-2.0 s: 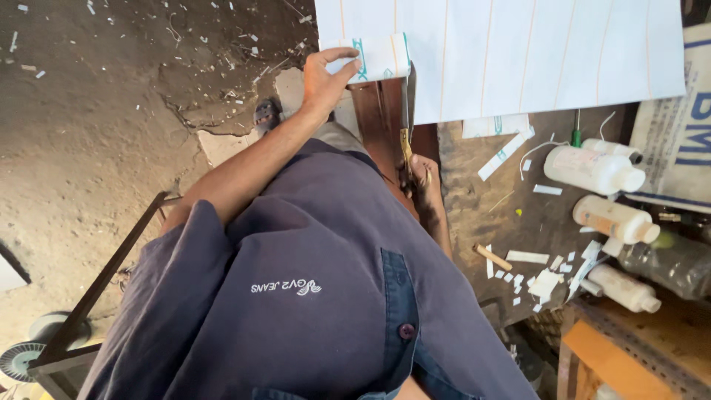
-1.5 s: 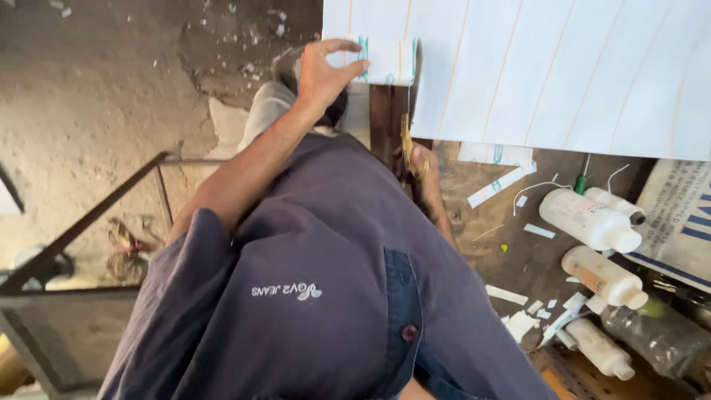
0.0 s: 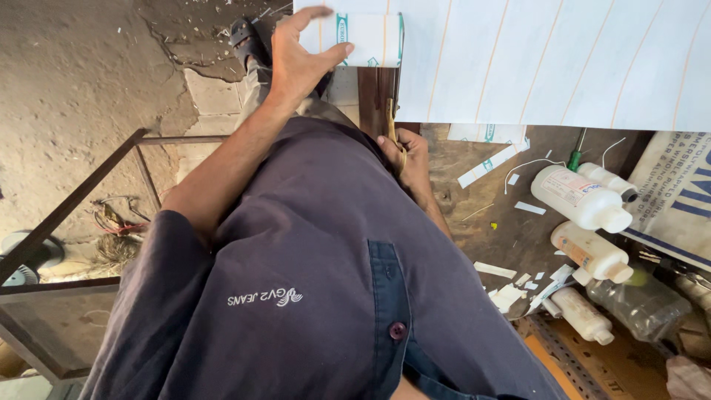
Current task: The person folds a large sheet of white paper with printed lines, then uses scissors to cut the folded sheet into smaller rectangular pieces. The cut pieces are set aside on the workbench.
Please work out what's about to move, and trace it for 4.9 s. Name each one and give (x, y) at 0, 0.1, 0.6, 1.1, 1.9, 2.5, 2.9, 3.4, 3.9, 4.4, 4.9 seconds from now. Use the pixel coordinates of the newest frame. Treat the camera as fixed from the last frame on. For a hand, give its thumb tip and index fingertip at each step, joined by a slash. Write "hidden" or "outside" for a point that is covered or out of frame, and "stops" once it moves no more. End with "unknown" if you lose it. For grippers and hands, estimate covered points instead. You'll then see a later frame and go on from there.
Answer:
brass-handled scissors: (392, 113) (392, 111) (393, 117) (395, 118) (402, 86) (396, 78) (386, 65) (381, 71) (381, 75) (381, 63) (381, 71)
white paper strip with green logos: (364, 40) (358, 47) (351, 3) outside outside outside outside outside stops
left hand: (349, 47)/(330, 11) (346, 61)/(312, 2) (336, 13)/outside (330, 14)/outside (326, 19)/outside (320, 16)/outside (314, 10)/outside (314, 12)/outside (314, 17)/outside (317, 17)/outside (312, 38)/outside
right hand: (380, 139)/(388, 153) (380, 138)/(388, 154) (385, 144)/(388, 156) (389, 147)/(391, 160) (438, 112)/(400, 126) (432, 99)/(390, 115) (421, 89)/(378, 102) (394, 114)/(373, 106) (386, 122)/(374, 109) (385, 99)/(372, 85) (382, 107)/(373, 88)

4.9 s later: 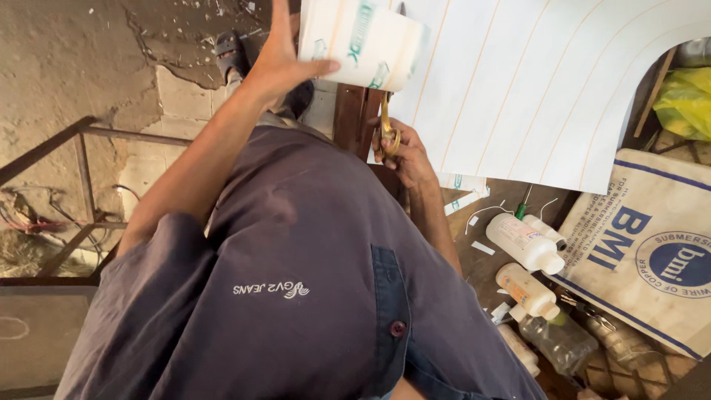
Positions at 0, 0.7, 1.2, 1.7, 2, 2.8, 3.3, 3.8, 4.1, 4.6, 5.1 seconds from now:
brass-handled scissors: (384, 109) (386, 117) (388, 127) (390, 100) (388, 100) (386, 97) (385, 89) (391, 112) (392, 137) (386, 115) (386, 115)
large white sheet with orange lines: (517, 80) (517, 80) (517, 80) (517, 80) (517, 80) (517, 80) (517, 80) (517, 80) (523, 71) (505, 68) (508, 48)
white paper strip with green logos: (361, 44) outside (358, 8) (354, 17) (354, 24) (350, 25) (349, 25) (351, 35) (351, 46) (345, 42) (345, 45)
left hand: (332, 69)/outside outside (340, 34)/(348, 6) (331, 41)/(341, 5) (335, 45)/(340, 6) (330, 49)/(337, 3) (329, 50)/(335, 4) (334, 16)/outside (327, 63)/(326, 15) (321, 47)/(332, 28) (326, 53)/(332, 22)
right hand: (382, 140)/(373, 122) (382, 163)/(372, 143) (392, 176)/(379, 161) (422, 130)/(381, 134) (416, 130)/(379, 133) (391, 136)/(374, 125) (383, 127)/(372, 114) (391, 155)/(379, 140) (388, 169)/(380, 152) (389, 165)/(377, 150) (394, 166)/(380, 152)

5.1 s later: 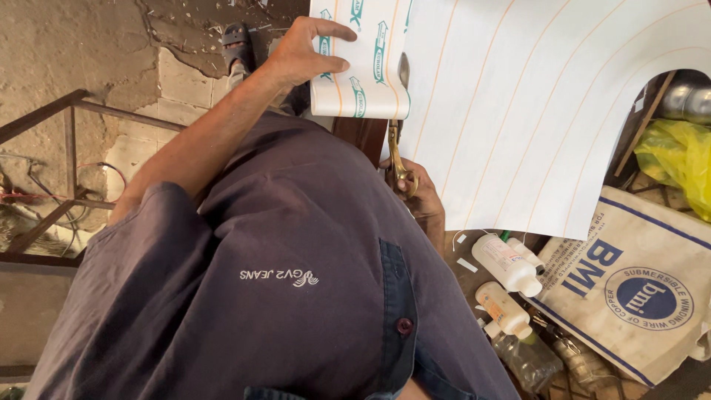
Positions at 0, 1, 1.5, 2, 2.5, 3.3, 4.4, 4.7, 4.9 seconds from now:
brass-handled scissors: (393, 131) (393, 127) (394, 126) (394, 118) (396, 117) (408, 109) (402, 86) (400, 81) (402, 120)
white paper strip with green logos: (362, 61) (362, 64) (360, 63) (360, 48) (361, 48) (359, 50) (351, 44) (349, 30) (357, 26)
left hand: (343, 66)/(353, 38) (343, 68)/(353, 39) (344, 32)/(341, 21) (339, 27)/outside (340, 23)/outside (337, 23)/(335, 7) outside outside outside
right hand: (396, 181)/(382, 165) (390, 147)/(380, 131) (389, 149)/(380, 132) (389, 155)/(380, 137) (395, 155)/(383, 139) (409, 107)/(405, 116) (392, 120)/(387, 111) stops

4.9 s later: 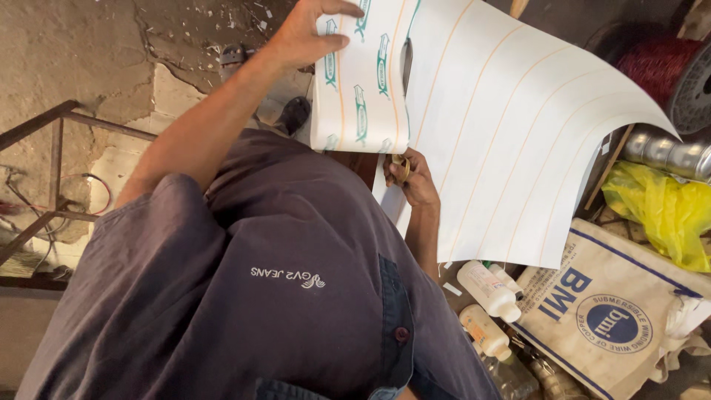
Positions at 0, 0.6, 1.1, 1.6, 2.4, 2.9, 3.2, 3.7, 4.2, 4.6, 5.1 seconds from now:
brass-handled scissors: (399, 161) (399, 160) (406, 149) (404, 50) (393, 99) (392, 107) (392, 104) (389, 96) (387, 86) (384, 85) (487, 133)
white paper strip with green logos: (362, 78) (362, 77) (366, 77) (359, 74) (347, 59) (350, 63) (347, 61) (343, 63) (337, 67) (335, 68) (287, 51)
left hand: (345, 40)/(358, 15) (345, 50)/(358, 21) (343, 54)/(358, 25) (339, 53)/(355, 22) (339, 27)/(346, 11) (337, 42)/(348, 22) (336, 48)/(348, 28) (329, 46)/(343, 22) (326, 50)/(339, 28) (323, 53)/(337, 30) (269, 44)/(278, 19)
right hand: (390, 165)/(385, 156) (393, 166)/(384, 157) (400, 142)/(393, 139) (395, 139)/(389, 131) (390, 144)/(381, 129) (390, 142)/(380, 129) (390, 142)/(379, 129) (389, 135)/(377, 123) (389, 115)/(376, 110) (377, 120)/(372, 111) (472, 143)/(471, 143)

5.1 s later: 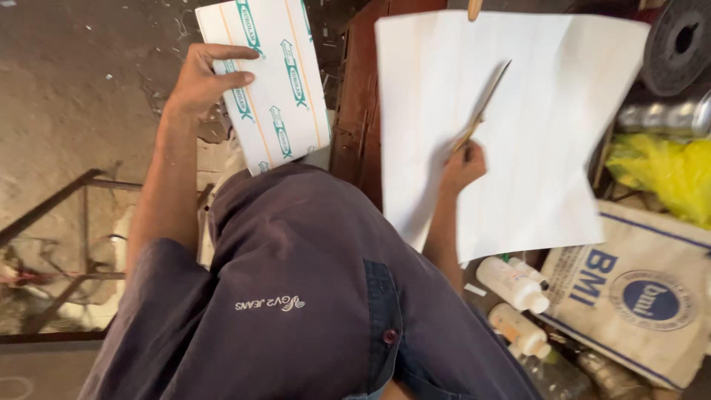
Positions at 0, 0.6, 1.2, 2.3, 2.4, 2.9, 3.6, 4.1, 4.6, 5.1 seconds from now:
brass-handled scissors: (472, 124) (505, 108) stops
white paper strip with green logos: (270, 83) (368, 155) (290, 209) (308, 190) (336, 74) (412, 145) (415, 177) (425, 204) (426, 199) (429, 196)
left hand: (253, 80)/(257, 58) (340, 167)/(360, 156) (217, 219)/(192, 214) (34, 182)/(16, 183) (123, 139)/(112, 140) (317, 139)/(309, 139) (303, 174)/(300, 169) (325, 213)/(324, 211) stops
right hand: (461, 138)/(460, 138) (434, 133)/(451, 102) (344, 170)/(363, 157) (518, 90)/(516, 87) (545, 99)/(543, 111) (415, 101)/(431, 56) (315, 158)/(312, 154) (334, 196)/(329, 190) (332, 195)/(332, 193) (333, 191)/(332, 189)

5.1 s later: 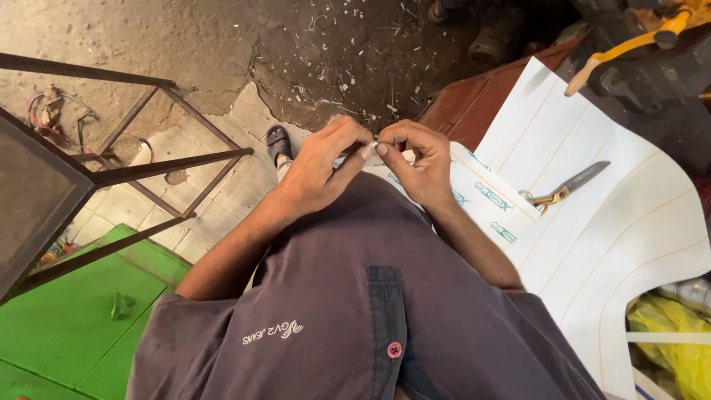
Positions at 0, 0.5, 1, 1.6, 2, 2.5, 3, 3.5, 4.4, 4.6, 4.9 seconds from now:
white paper strip with green logos: (467, 191) (381, 175) (382, 185) (432, 171) (397, 186) (433, 146) (410, 127) (414, 109) (367, 71) (324, 64) (317, 79)
left hand: (368, 152)/(369, 144) (356, 149)/(355, 141) (338, 167)/(338, 157) (344, 164)/(342, 150) (345, 174)/(347, 161) (327, 163)/(329, 153) (322, 143)/(328, 134) (362, 91)/(369, 88) (347, 33)/(350, 28) (316, 28)/(320, 22) (308, 58)/(315, 57)
right hand: (380, 146)/(380, 143) (373, 135)/(368, 125) (361, 149)/(354, 141) (361, 145)/(358, 136) (371, 154)/(365, 144) (355, 159)/(349, 150) (344, 143)/(338, 135) (367, 111)/(368, 105) (345, 71)/(346, 60) (318, 72)/(320, 66) (303, 84)/(307, 77)

